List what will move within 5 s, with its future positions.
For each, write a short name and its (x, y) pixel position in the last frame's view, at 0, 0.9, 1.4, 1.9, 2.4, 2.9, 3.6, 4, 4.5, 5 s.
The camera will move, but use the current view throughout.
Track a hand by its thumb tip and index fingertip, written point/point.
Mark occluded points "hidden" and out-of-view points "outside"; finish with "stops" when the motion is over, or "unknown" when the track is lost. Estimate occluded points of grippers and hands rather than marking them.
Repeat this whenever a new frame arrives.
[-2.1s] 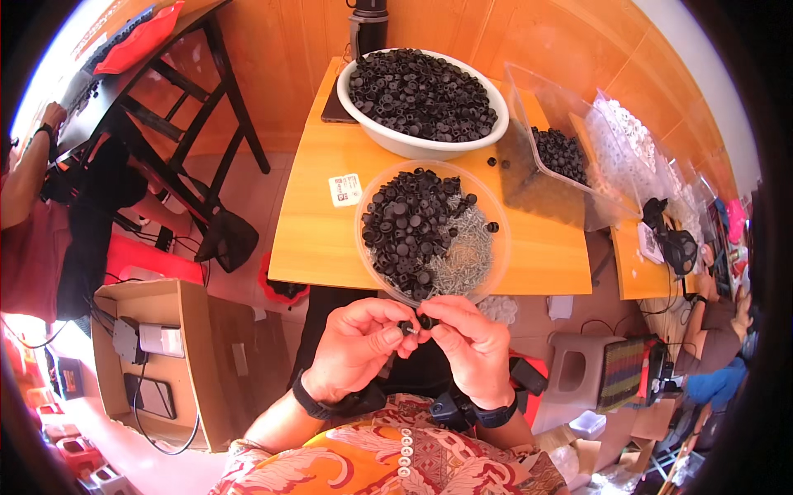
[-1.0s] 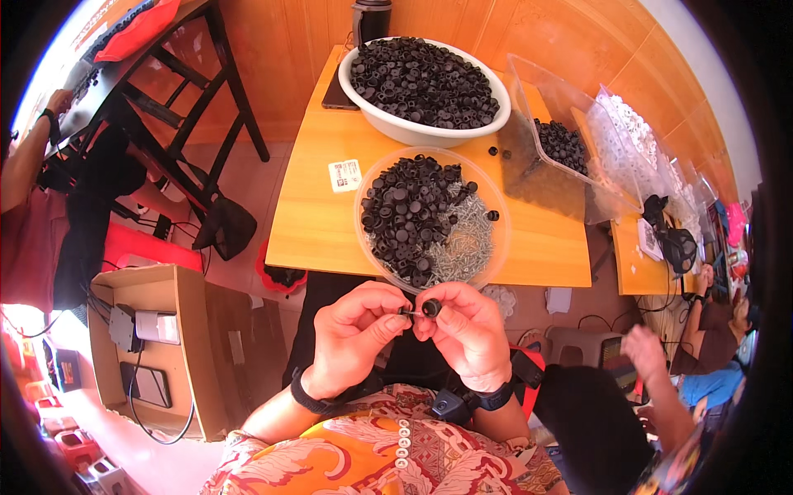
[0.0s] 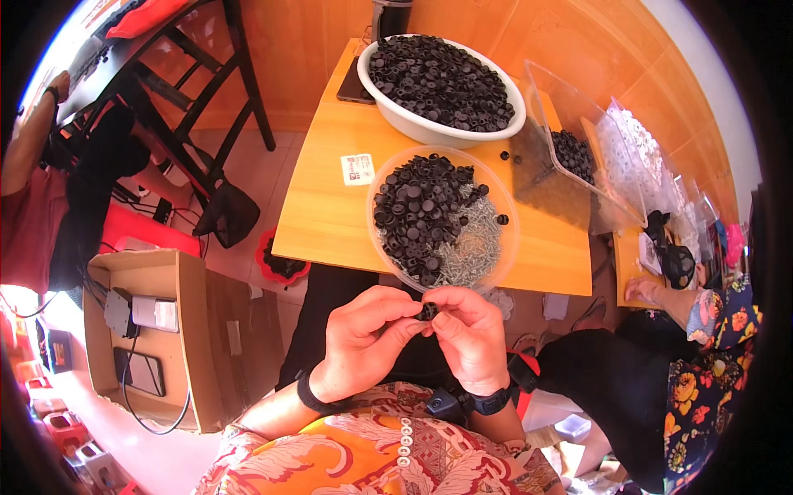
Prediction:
small black plastic cap: (421, 314) (422, 315) (425, 322) (421, 326) (422, 329) (417, 318) (428, 292) hidden hidden hidden
small black plastic cap: (430, 311) (429, 310) (430, 319) (425, 323) (426, 327) (419, 317) (432, 291) hidden hidden hidden
left hand: (417, 326)/(418, 309) (420, 327)/(418, 313) (420, 330)/(418, 320) (417, 332)/(421, 306) (407, 343)/(416, 307) (406, 330)/(415, 297) (415, 300)/(427, 270) (414, 279)/(425, 251) (422, 269)/(429, 257) (426, 248)/(438, 238)
right hand: (440, 317)/(432, 296) (436, 317)/(429, 298) (434, 328)/(429, 309) (427, 336)/(423, 316) (433, 339)/(429, 318) (426, 329)/(426, 309) (437, 305)/(437, 283) (474, 261)/(476, 242) (491, 251)/(490, 243) (457, 252)/(452, 245)

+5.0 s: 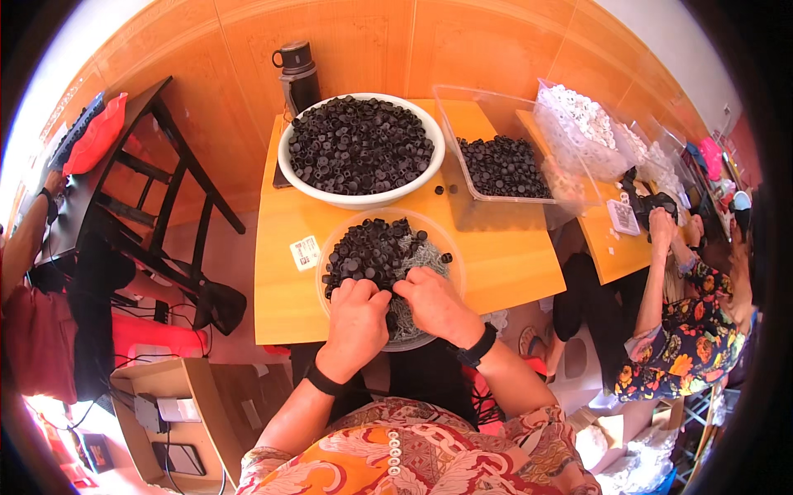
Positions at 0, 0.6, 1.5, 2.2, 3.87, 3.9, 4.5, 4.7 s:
small black plastic cap: hidden (414, 290) (365, 329) (367, 343) (377, 326) (377, 326) (374, 333) (361, 327)
left hand: (380, 309)/(387, 298) (380, 304)/(386, 291) (366, 334)/(363, 325) (358, 347)/(360, 335) (369, 332)/(373, 316) (371, 333)/(374, 317) (372, 340)/(374, 326) (353, 331)/(355, 318)
right hand: (413, 300)/(406, 296) (416, 291)/(416, 294) (433, 295)/(427, 289) (434, 290)/(429, 288) (393, 329)/(392, 325) (393, 329)/(392, 326) (384, 337)/(382, 332) (396, 294)/(390, 284)

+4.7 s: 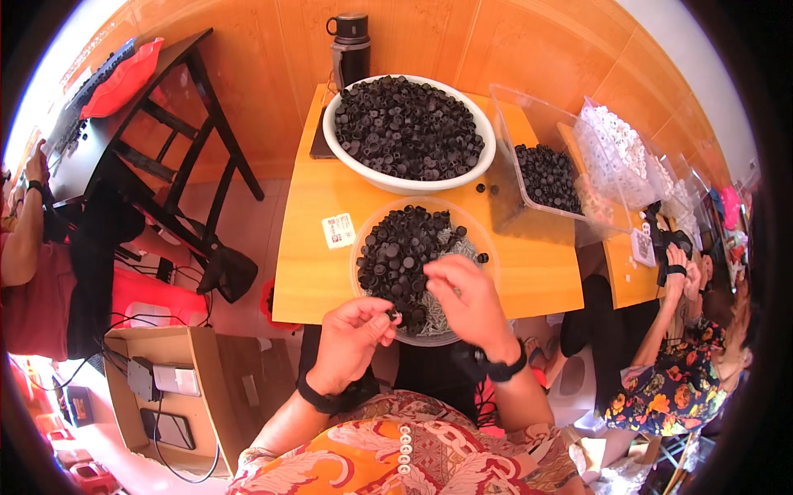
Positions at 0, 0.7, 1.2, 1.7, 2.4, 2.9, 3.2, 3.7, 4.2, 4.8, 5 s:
small black plastic cap: (393, 316) (386, 309) (413, 323) (414, 322) (419, 329) (418, 330) (416, 335) (418, 340) stops
small metal spring: (398, 319) (391, 313) (418, 326) (421, 325) (424, 328) hidden hidden hidden hidden hidden hidden
small black plastic cap: hidden hidden (427, 323) (435, 317) (432, 324) (424, 326) (422, 330) (421, 336) stops
left hand: (384, 319)/(388, 305) (373, 313)/(381, 296) (401, 328)/(411, 310) (408, 329)/(412, 312) (420, 342)/(418, 325) (417, 342)/(415, 328) (416, 345)/(413, 330) (413, 348)/(405, 337) (418, 353)/(410, 345) (420, 355)/(425, 320) (418, 355)/(425, 316)
right hand: (433, 286)/(429, 274) (422, 291)/(415, 276) (428, 334)/(423, 309) (444, 323)/(431, 306) (446, 326)/(431, 311) (433, 333)/(422, 314) (429, 338)/(420, 320) (429, 345)/(421, 327) stops

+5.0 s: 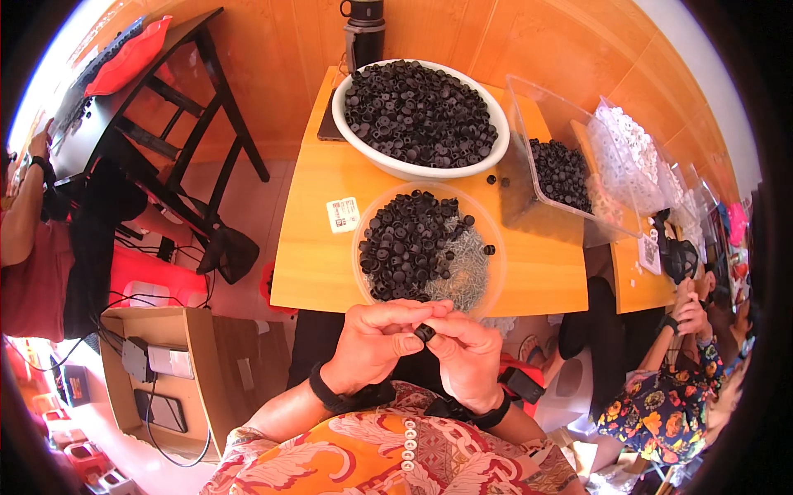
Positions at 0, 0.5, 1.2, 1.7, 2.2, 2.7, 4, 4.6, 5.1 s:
small black plastic cap: (424, 333) (410, 321) (609, 146) hidden hidden hidden hidden hidden hidden
small black plastic cap: (426, 332) (413, 318) (610, 146) hidden hidden hidden hidden hidden hidden
small black plastic cap: hidden hidden hidden hidden hidden (434, 294) hidden hidden (415, 286)
left hand: (419, 349)/(428, 309) (405, 336)/(417, 295) (373, 296)/(372, 286) (414, 288)/(422, 274) (414, 288)/(418, 279) (428, 305)/(438, 283) (395, 305)/(404, 297) (405, 297)/(415, 292) (411, 289)/(417, 276)
right hand: (429, 342)/(427, 325) (419, 328)/(415, 309) (602, 207)/(610, 194) (462, 283)/(458, 275) (448, 276)/(445, 272) (440, 299)/(435, 294) (460, 278)/(461, 273) (453, 279)/(450, 275) (456, 283)/(453, 276)

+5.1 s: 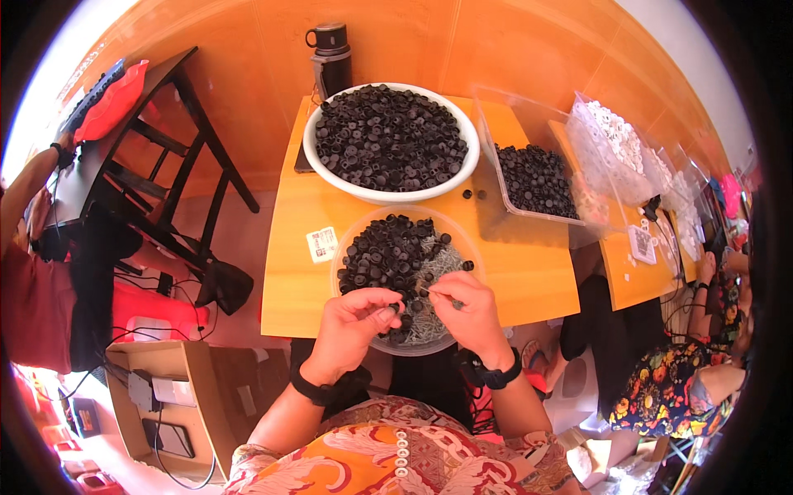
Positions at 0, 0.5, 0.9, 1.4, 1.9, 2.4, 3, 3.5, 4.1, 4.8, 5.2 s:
small black plastic cap: (394, 307) (392, 318) (393, 323) (392, 331) (389, 337) (350, 317) (369, 325) (387, 334) (391, 337) stops
small metal spring: (424, 290) (399, 322) (398, 328) (397, 336) (375, 327) (354, 318) (373, 327) (391, 336) (393, 339) stops
small black plastic cap: hidden hidden hidden hidden hidden hidden (410, 318) (405, 328) (406, 336) (401, 340) (412, 335)
left hand: (390, 310)/(395, 297) (389, 330)/(394, 307) (391, 335)/(396, 317) (388, 340)/(392, 324) (386, 343)/(389, 330) (342, 323)/(348, 309) (359, 329)/(367, 319) (377, 338)/(387, 326) (378, 341)/(387, 326) (378, 344)/(384, 328) (386, 350)/(382, 332)
right hand: (436, 300)/(432, 293) (406, 332)/(406, 326) (408, 336)/(409, 333) (403, 340)/(404, 336) (400, 345)/(402, 338) (427, 318)/(415, 307) (416, 320)/(407, 313) (410, 339)/(403, 315) (406, 347)/(407, 325) (408, 347)/(400, 327) (425, 339)/(407, 322)

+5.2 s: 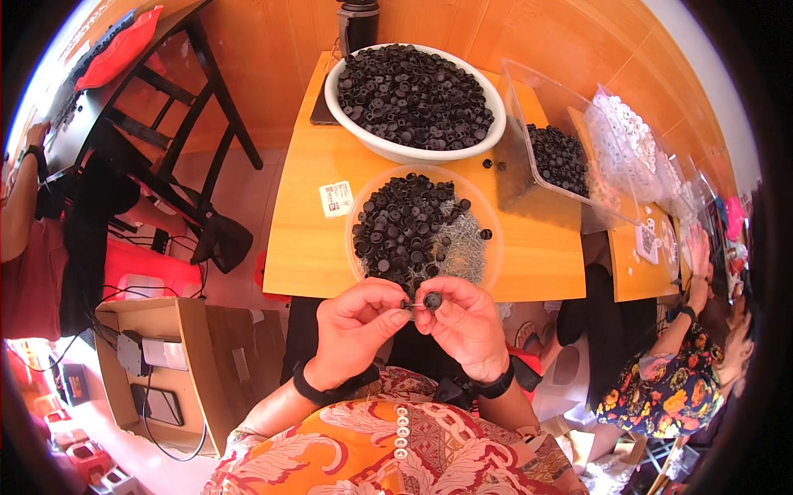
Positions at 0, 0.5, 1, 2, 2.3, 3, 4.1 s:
small black plastic cap: (406, 304) (412, 310) (412, 310) (412, 320) (409, 323) (412, 313) hidden
small black plastic cap: (432, 301) (422, 306) (420, 307) (416, 317) (412, 320) (414, 312) hidden
left hand: (405, 315)/(402, 295) (412, 324)/(410, 308) (411, 323)/(413, 307) (408, 326)/(407, 317) (406, 328)/(408, 300) (409, 327)/(416, 296) (387, 290)/(400, 284)
right hand: (446, 306)/(427, 286) (435, 312)/(423, 289) (429, 315)/(420, 292) (421, 327)/(415, 309) (419, 330)/(412, 312) (418, 322)/(416, 304) (475, 280)/(471, 269)

